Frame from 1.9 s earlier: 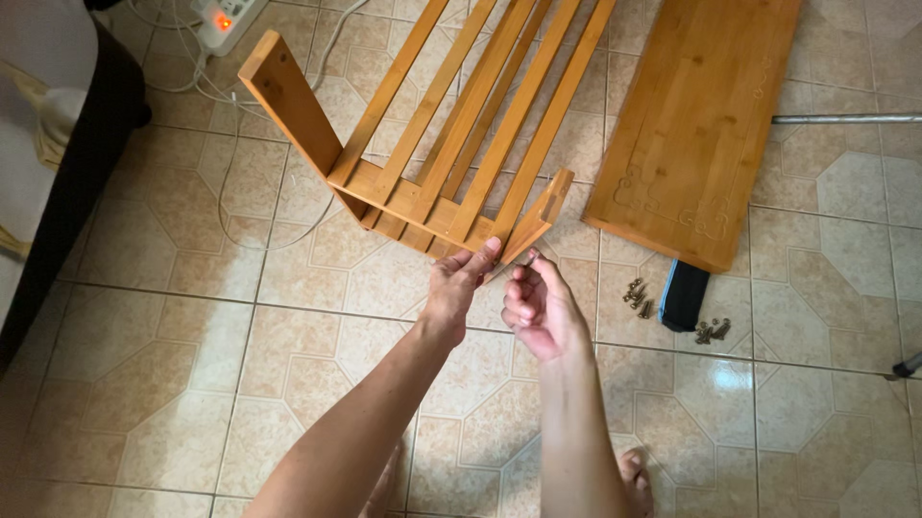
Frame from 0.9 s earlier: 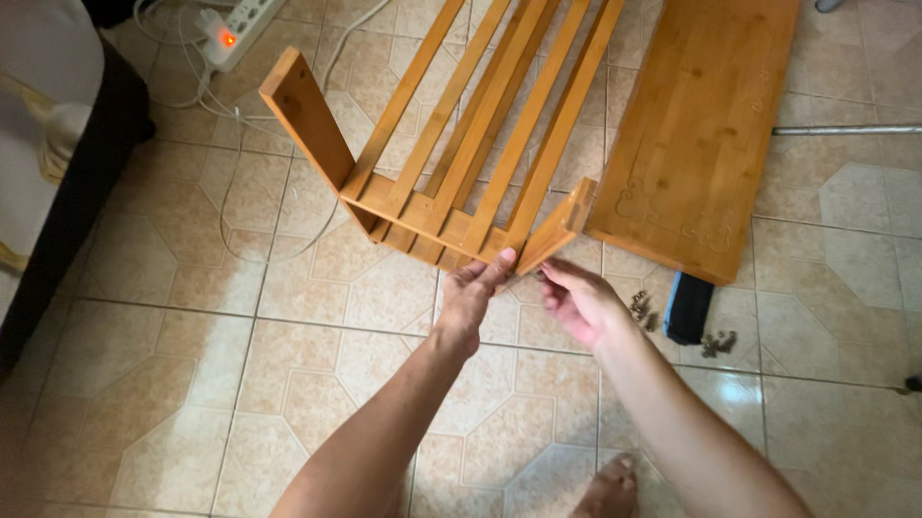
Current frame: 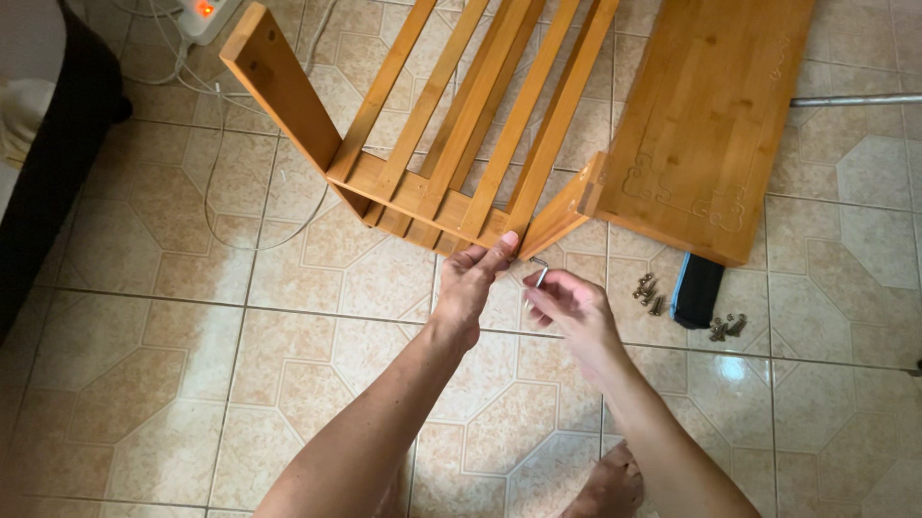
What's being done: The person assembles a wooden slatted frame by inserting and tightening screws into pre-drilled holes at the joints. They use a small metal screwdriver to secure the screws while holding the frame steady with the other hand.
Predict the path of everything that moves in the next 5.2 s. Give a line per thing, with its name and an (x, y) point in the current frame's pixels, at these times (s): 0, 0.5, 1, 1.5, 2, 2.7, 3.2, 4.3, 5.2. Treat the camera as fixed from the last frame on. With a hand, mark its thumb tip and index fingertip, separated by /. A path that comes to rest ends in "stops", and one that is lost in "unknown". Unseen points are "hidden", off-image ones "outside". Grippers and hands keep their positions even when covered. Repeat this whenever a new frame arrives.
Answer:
metal hex key: (542, 275) (542, 263) (545, 267) (540, 271) (552, 259) (544, 282) (546, 266) (541, 292) (554, 258)
left hand: (512, 240)/(514, 258) (499, 249)/(481, 257) (533, 285)/(522, 212) (497, 260)/(523, 210) (504, 261)/(524, 208) (498, 263)/(522, 209) (498, 260)/(523, 209) (500, 262)/(523, 209) (507, 256)/(524, 207)
right hand: (533, 293)/(526, 286) (566, 243)/(565, 226) (544, 280)/(547, 271) (527, 287)/(526, 282) (563, 245)/(582, 215) (560, 291)/(539, 282) (540, 278)/(541, 274) (544, 305)/(534, 288) (556, 264)/(562, 259)

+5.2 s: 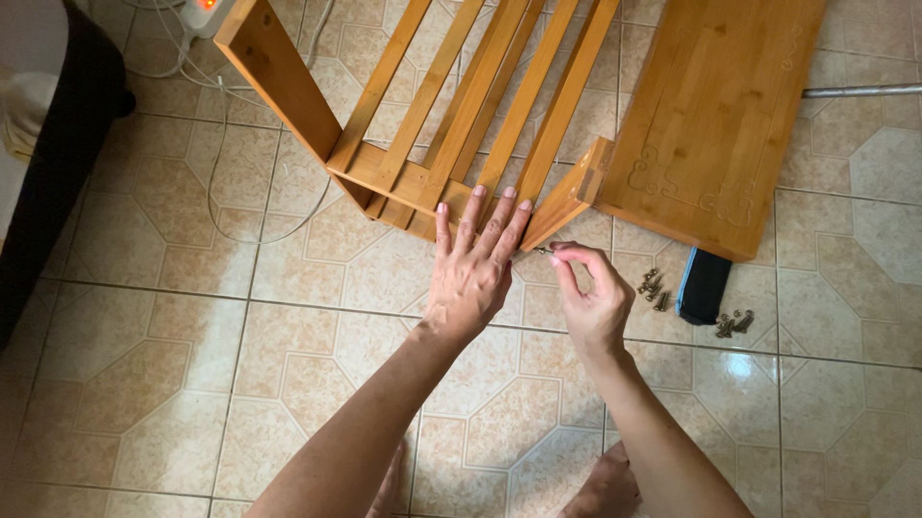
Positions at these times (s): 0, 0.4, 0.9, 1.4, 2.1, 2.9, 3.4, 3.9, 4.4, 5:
metal hex key: (556, 252) (558, 260) (548, 254) (571, 259) (619, 306) (548, 255) (525, 254) (520, 254) (521, 254) hidden
small metal screw: (542, 249) (544, 251) (538, 249) (549, 249) (618, 298) (627, 298) stops
left hand: (508, 250)/(526, 200) (507, 253)/(527, 201) (505, 251)/(525, 200) (502, 252)/(525, 201) (502, 258)/(514, 196) (490, 262)/(521, 197) stops
right hand: (558, 258)/(564, 253) (552, 266)/(559, 257) (556, 245)/(540, 269) (560, 269)/(564, 265) (619, 314)/(623, 310) (561, 232)/(541, 247) (552, 235)/(540, 251) (556, 233)/(545, 248) (544, 234)/(530, 246) (552, 240)/(544, 220)

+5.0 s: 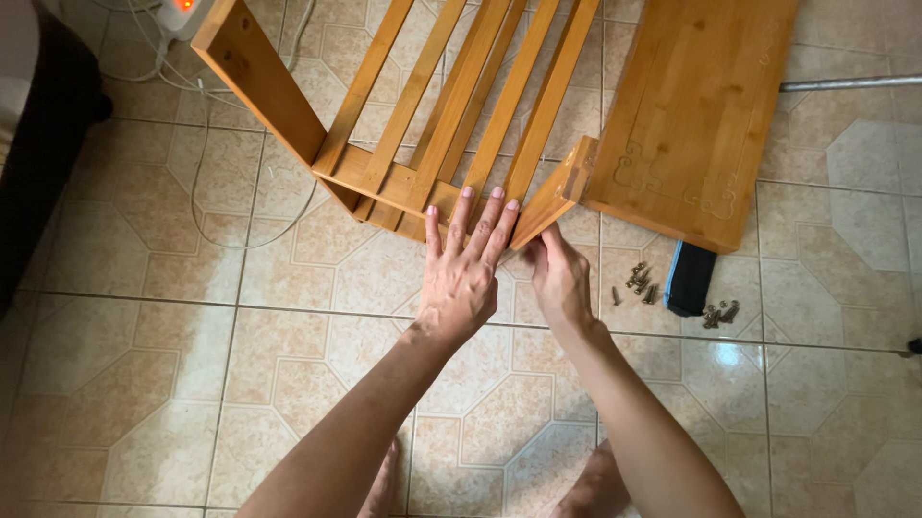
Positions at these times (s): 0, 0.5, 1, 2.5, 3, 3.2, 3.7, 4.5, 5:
left hand: (481, 264)/(511, 200) (480, 265)/(508, 198) (478, 267)/(508, 201) (523, 274)/(506, 202) (520, 253)/(509, 202) stops
right hand: (541, 239)/(532, 219) (550, 225)/(540, 216) (544, 226)/(541, 218) (522, 265)/(518, 271) (562, 210)/(565, 190) (560, 210)/(566, 185) (535, 271)/(542, 253) (562, 211)/(564, 188) (533, 271)/(538, 255)

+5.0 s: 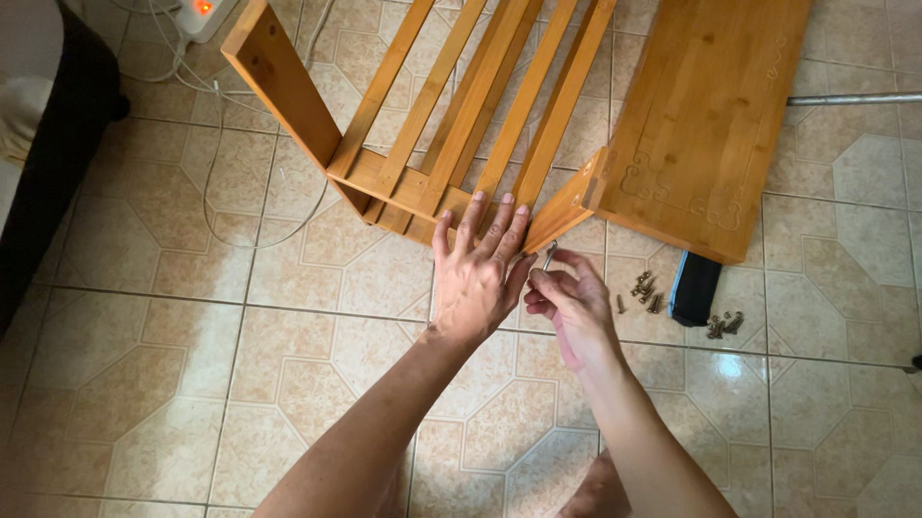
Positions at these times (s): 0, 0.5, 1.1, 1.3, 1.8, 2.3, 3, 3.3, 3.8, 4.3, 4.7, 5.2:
metal hex key: (549, 258) (551, 256) (555, 253) (550, 256) hidden hidden (549, 258) (554, 250) (563, 237) (554, 255) (552, 248) (558, 245)
right hand: (542, 276)/(547, 261) (573, 223)/(573, 201) (552, 267)/(554, 270) (544, 271)/(549, 258) (568, 232)/(556, 219) (576, 215)/(579, 188) (541, 280)/(553, 264) (548, 251)/(547, 245) (574, 224)/(579, 203) (539, 281)/(540, 273) (545, 253)/(546, 249) (556, 249)/(553, 236)

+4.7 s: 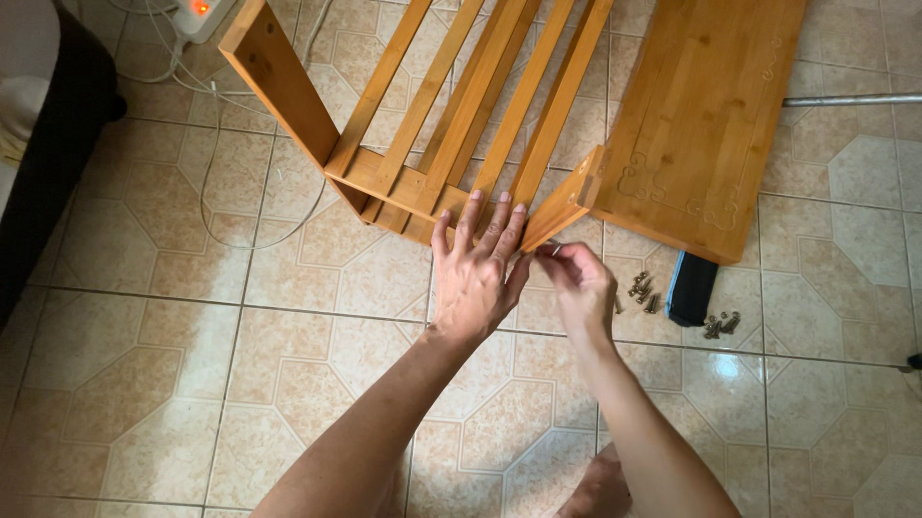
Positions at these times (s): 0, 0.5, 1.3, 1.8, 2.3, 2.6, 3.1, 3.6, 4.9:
wooden slatted rack: (461, 121) (461, 122) (461, 121) (463, 122) (459, 122) (456, 123) (454, 124) (453, 123) (458, 80)
metal hex key: (550, 248) (556, 245) (587, 232) (577, 244) (577, 236) (577, 244) (586, 246) (636, 306) (587, 196)
small metal screw: (550, 242) hidden hidden hidden hidden hidden (557, 234) (618, 297) hidden
left hand: (525, 255)/(520, 203) (526, 254)/(520, 204) (528, 254)/(520, 204) (529, 256)/(522, 206) (531, 253)/(518, 199) (527, 252)/(522, 198) (526, 250)/(520, 199) (525, 251)/(515, 204) (438, 269)/(417, 243)
right hand: (544, 253)/(544, 249) (555, 248)/(552, 236) (557, 228)/(553, 251) (548, 239)/(556, 226) (549, 236)/(543, 229) (540, 247)/(545, 236) (558, 245)/(562, 239) (617, 308)/(628, 307) (589, 183)/(573, 186)

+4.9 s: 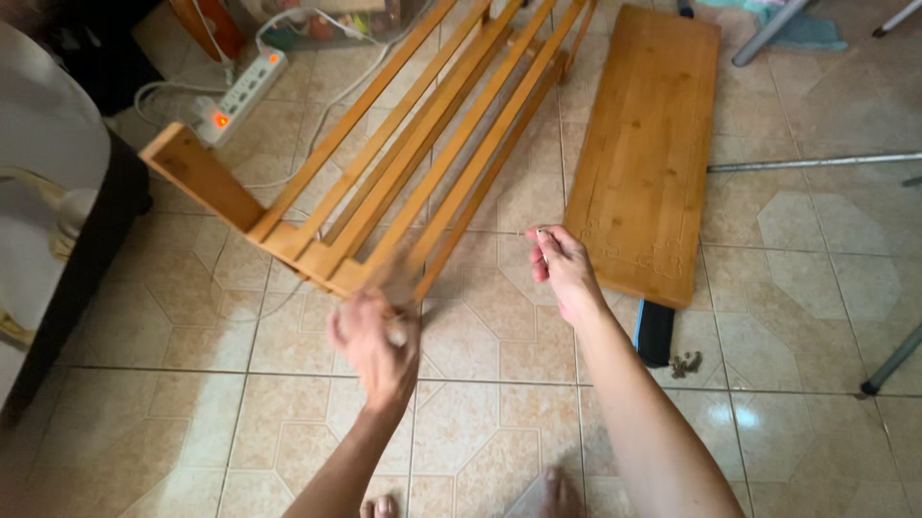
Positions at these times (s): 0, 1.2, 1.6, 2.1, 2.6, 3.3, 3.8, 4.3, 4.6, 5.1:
wooden slatted rack: (418, 158) (358, 261) (355, 240) (312, 275) (319, 287) (332, 273) stops
metal hex key: (542, 248) (544, 227) (548, 223) (557, 233) (536, 269) (542, 250) (539, 248) (554, 247) (557, 251) (579, 234)
left hand: (407, 312)/(388, 290) (387, 315)/(398, 275) (484, 230)/(501, 176) (500, 230)/(529, 172) (496, 275)/(505, 223) (534, 247)/(542, 217) (504, 259)/(543, 213) (503, 264)/(546, 214) (510, 256)/(549, 213) (514, 249)/(547, 213)
right hand: (542, 236)/(529, 239) (549, 208)/(546, 208) (559, 208)/(555, 210) (571, 212)/(566, 217) (557, 258)/(543, 265) (557, 248)/(543, 255) (558, 247)/(545, 252) (559, 255)/(551, 248) (576, 252)/(568, 247) (576, 233)/(592, 216)

